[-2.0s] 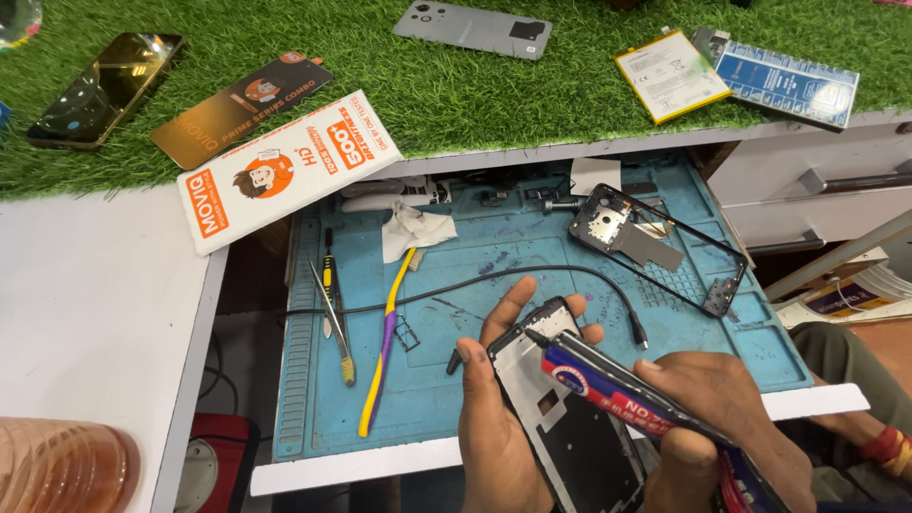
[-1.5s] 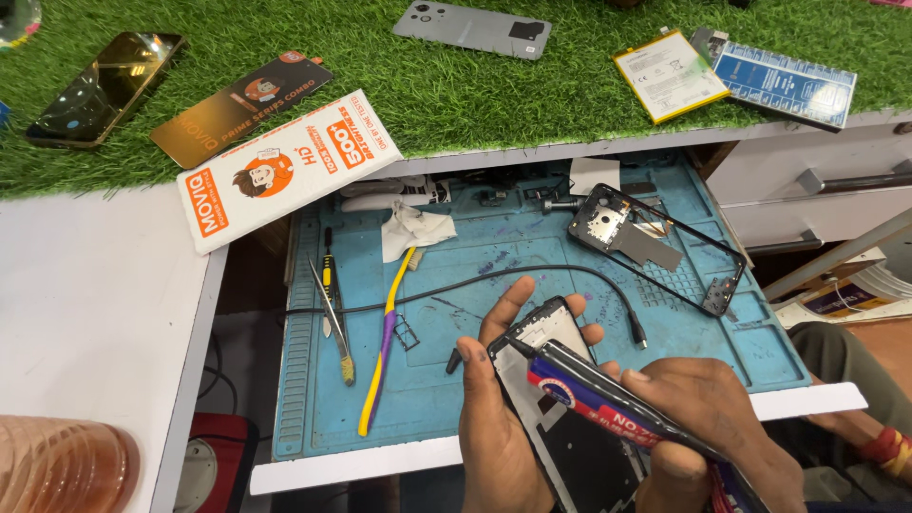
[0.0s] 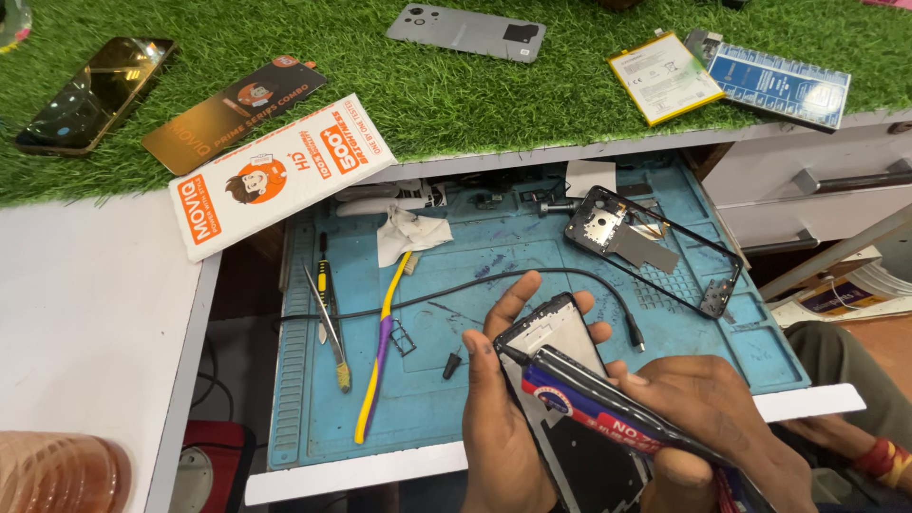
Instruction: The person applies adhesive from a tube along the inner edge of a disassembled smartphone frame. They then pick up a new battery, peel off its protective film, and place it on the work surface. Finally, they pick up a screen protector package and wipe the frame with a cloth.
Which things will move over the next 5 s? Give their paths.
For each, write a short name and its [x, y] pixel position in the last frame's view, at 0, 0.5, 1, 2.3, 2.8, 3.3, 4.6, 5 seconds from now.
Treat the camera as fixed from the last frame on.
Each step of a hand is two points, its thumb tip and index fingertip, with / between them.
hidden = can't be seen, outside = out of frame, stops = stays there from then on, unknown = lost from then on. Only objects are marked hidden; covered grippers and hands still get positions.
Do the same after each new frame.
silver and black phone midframe: [579, 427] [576, 425] [572, 428] [510, 294] [565, 294] [533, 314] stops
red and blue adhesive tube: [621, 420] [624, 414] [618, 422] [902, 356] [902, 354] [862, 243] [871, 54] [871, 54]
replacement phone display with orange flex cable: [234, 114] [234, 114] [234, 114] [234, 114] [234, 114] [234, 114] [234, 114] [263, 93]
left hand: [461, 335]/[533, 283] [460, 340]/[531, 286] [455, 344]/[524, 289] [515, 157]/[590, 217] [585, 268]/[571, 255] [428, 322]/[428, 373] [262, 166]/[230, 85] [251, 151]/[222, 68]
right hand: [660, 439]/[644, 373] [654, 442]/[643, 381] [624, 449]/[602, 363] [902, 383]/[839, 373] [910, 367]/[863, 352] [905, 296]/[841, 284] [756, 326]/[721, 314] [776, 310]/[732, 318]

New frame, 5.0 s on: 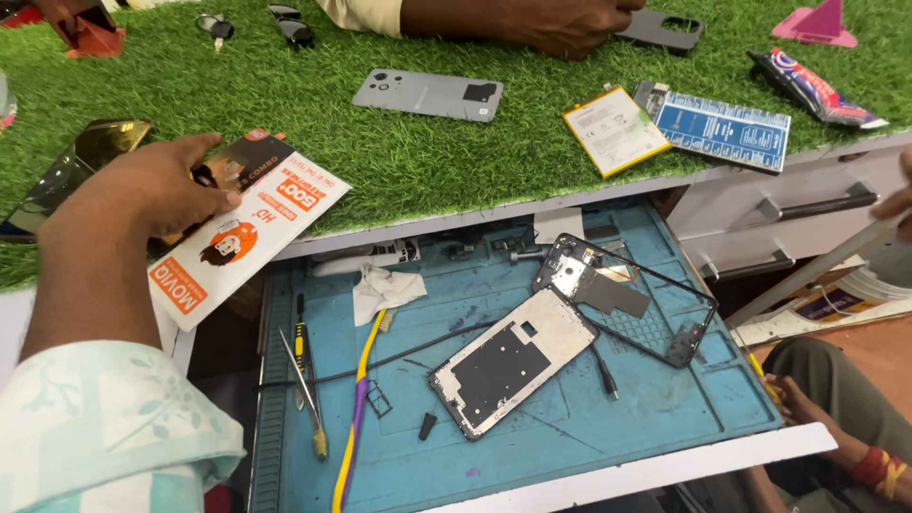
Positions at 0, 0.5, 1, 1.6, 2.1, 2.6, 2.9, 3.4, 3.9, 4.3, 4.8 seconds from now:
replacement phone display with orange flex cable: [235, 168] [231, 171] [224, 175] [211, 193] hidden [493, 349] [507, 354] [503, 360] [500, 350] [492, 350] [493, 352]
white and orange MOVIQ packet: [248, 239] [285, 272] [336, 322] stops
small red and blue sticker tab: hidden hidden hidden hidden hidden [465, 233] [493, 241] [486, 245] [480, 247] [466, 249] [477, 256]
left hand: [234, 209]/[204, 132] [234, 213]/[195, 118] [239, 211]/[192, 86] [225, 233]/[170, 106] [247, 147]/[264, 70] [414, 372]/[506, 301] [441, 412]/[490, 309] [447, 442]/[496, 307] [443, 441]/[491, 301] [448, 456]/[472, 306] [453, 484]/[465, 302]
right hand: [766, 327]/[725, 337] [740, 346]/[744, 303] [727, 347]/[729, 306] [718, 345]/[721, 304] [718, 343]/[719, 302] [613, 400]/[617, 361] [548, 428]/[556, 372] [552, 435]/[563, 380] [553, 414]/[567, 388] [551, 414]/[559, 372] [555, 422]/[564, 398]

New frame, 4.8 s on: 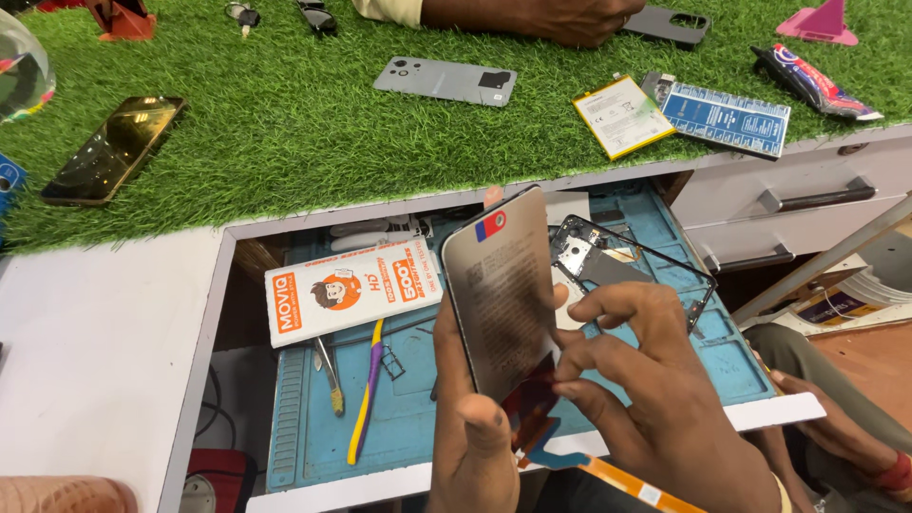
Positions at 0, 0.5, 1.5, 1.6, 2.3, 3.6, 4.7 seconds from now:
replacement phone display with orange flex cable: [503, 311] [490, 310] [515, 346] [502, 337] [479, 315] [495, 315] [489, 315]
small red and blue sticker tab: [490, 225] [485, 254] [469, 250] [461, 245] [429, 228] [455, 222] [444, 220]
small blue protective film: [556, 456] [560, 459] [580, 496] [571, 483] [570, 446] [557, 458] [561, 471]
left hand: [466, 418]/[476, 274] [448, 364]/[484, 261] [511, 387]/[536, 315] [504, 377]/[531, 305] [483, 336]/[475, 293] [511, 343]/[489, 304] [505, 348]/[485, 312]
right hand: [557, 391]/[567, 367] [602, 445]/[613, 438] [693, 433]/[684, 397] [676, 453]/[665, 423] [617, 480]/[607, 427] [594, 492]/[592, 473] outside/[601, 486]

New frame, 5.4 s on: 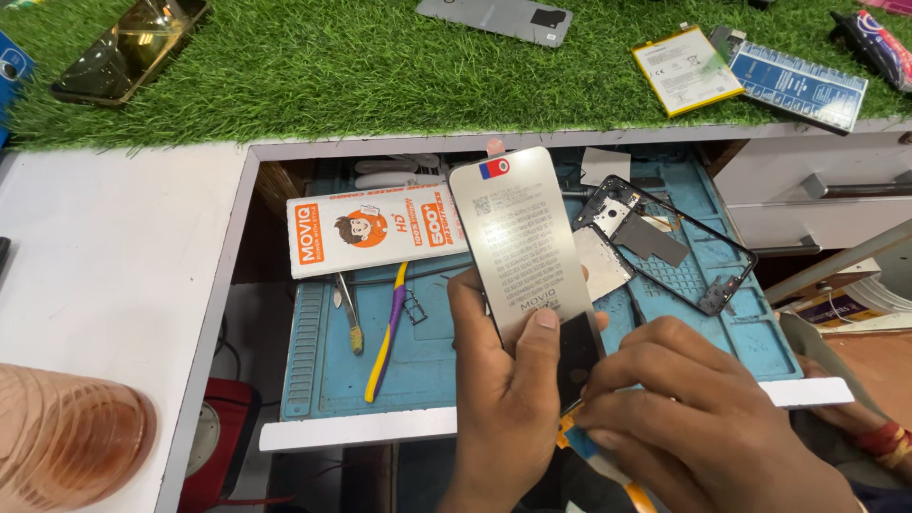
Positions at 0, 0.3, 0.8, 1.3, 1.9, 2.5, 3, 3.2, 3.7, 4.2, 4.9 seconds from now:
replacement phone display with orange flex cable: [524, 271] [519, 268] [499, 267] [525, 328] [587, 416] [606, 439] [606, 444] [603, 444] [603, 442] [600, 442] [552, 434]
small red and blue sticker tab: [493, 168] [489, 167] [452, 163] [471, 223] [558, 325] [589, 353] [597, 358] hidden hidden hidden hidden
small blue protective film: [579, 440] [574, 423] [588, 384] hidden hidden hidden hidden hidden hidden hidden hidden
left hand: [543, 312]/[523, 268] [538, 318]/[517, 270] [521, 313]/[493, 267] [533, 359]/[500, 260] [513, 385]/[560, 318] [536, 405]/[593, 345] [531, 405]/[607, 350] [531, 403]/[603, 349] [532, 405]/[609, 351] [528, 402]/[601, 355] [468, 376]/[545, 329]
right hand: [590, 451]/[589, 420] [580, 415]/[586, 389] [624, 394]/[636, 377] [778, 468]/[786, 463] [654, 391]/[676, 361] [604, 385]/[609, 350] [625, 396]/[611, 364] [626, 393]/[606, 362] [629, 392]/[608, 363] [616, 373]/[602, 348] [680, 347]/[657, 330]

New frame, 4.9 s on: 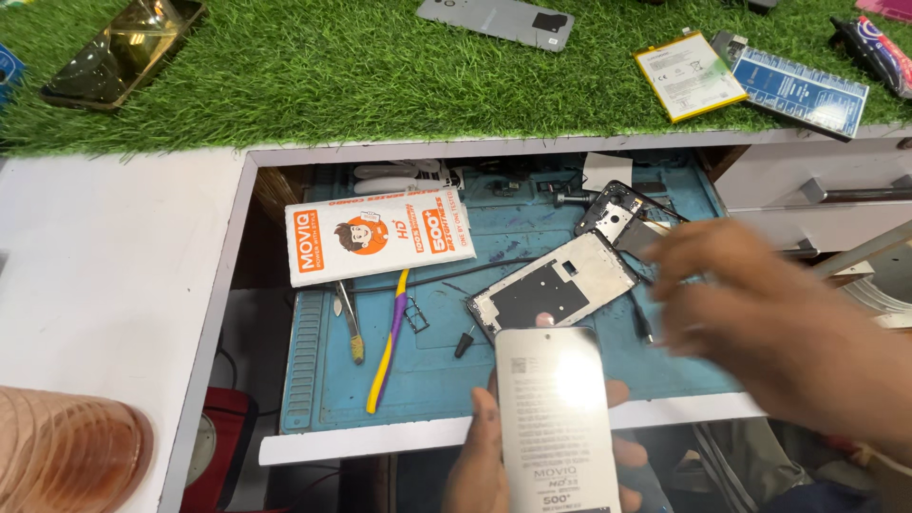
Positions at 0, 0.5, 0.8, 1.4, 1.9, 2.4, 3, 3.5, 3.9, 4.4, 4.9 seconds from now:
replacement phone display with orange flex cable: [556, 442] [538, 388] [543, 353] outside [623, 479] [618, 466] [619, 459] [622, 458] stops
left hand: [471, 384]/[546, 335] [440, 338]/[511, 273] [457, 306]/[546, 250] [622, 479]/[677, 461] [607, 437]/[591, 413] [596, 482]/[588, 447] outside/[600, 505] outside/[599, 512] [609, 512]/[607, 505] outside/[604, 503] outside/[583, 437]
right hand: [683, 353]/[661, 336] [781, 371]/[793, 352] [761, 361]/[770, 339] [851, 491]/[872, 464] outside [752, 347]/[760, 320] [752, 357]/[757, 333] outside outside outside outside/[655, 454]

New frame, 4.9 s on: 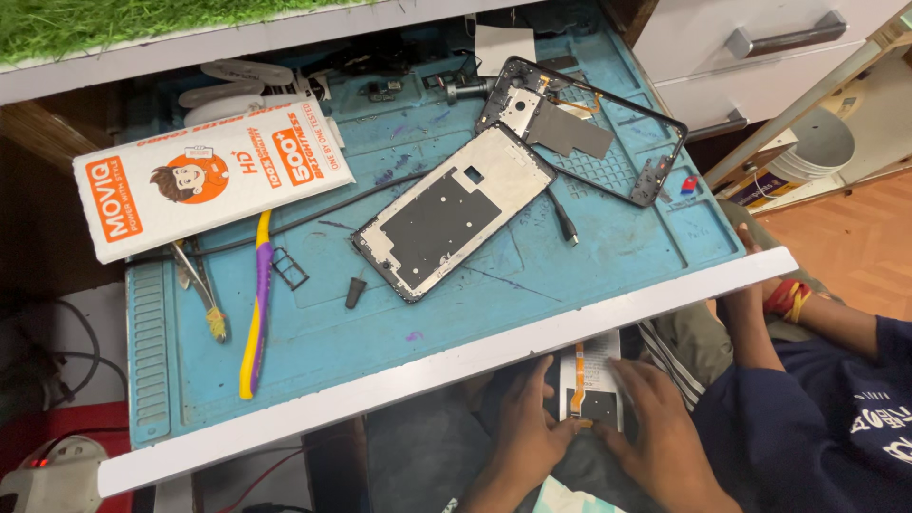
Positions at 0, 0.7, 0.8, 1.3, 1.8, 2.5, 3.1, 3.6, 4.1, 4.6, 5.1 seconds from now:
silver and black phone midframe: [453, 212] [453, 212] [453, 212] [453, 212] [453, 212] [453, 212] [388, 208] [384, 256] [502, 303] [311, 304] [441, 298]
replacement phone display with orange flex cable: [590, 373] [651, 430] [696, 434] [745, 392] [813, 322] [720, 341] [765, 286] [757, 268] [749, 242] [509, 42] [291, 9]
left hand: [576, 426]/[546, 360] [633, 467]/[633, 409] [662, 472]/[661, 423] [636, 396]/[661, 362] [451, 328]/[376, 206] [426, 318]/[365, 193] [403, 263]/[208, 109] outside unknown
right hand: [606, 427]/[615, 361] [680, 251]/[692, 213] [680, 230]/[692, 194] [704, 240]/[708, 227] [735, 332]/[732, 316] [699, 317]/[692, 300] [704, 275]/[698, 259] [714, 251]/[707, 234] [737, 221]/[703, 195] [567, 18]/[506, 30] outside

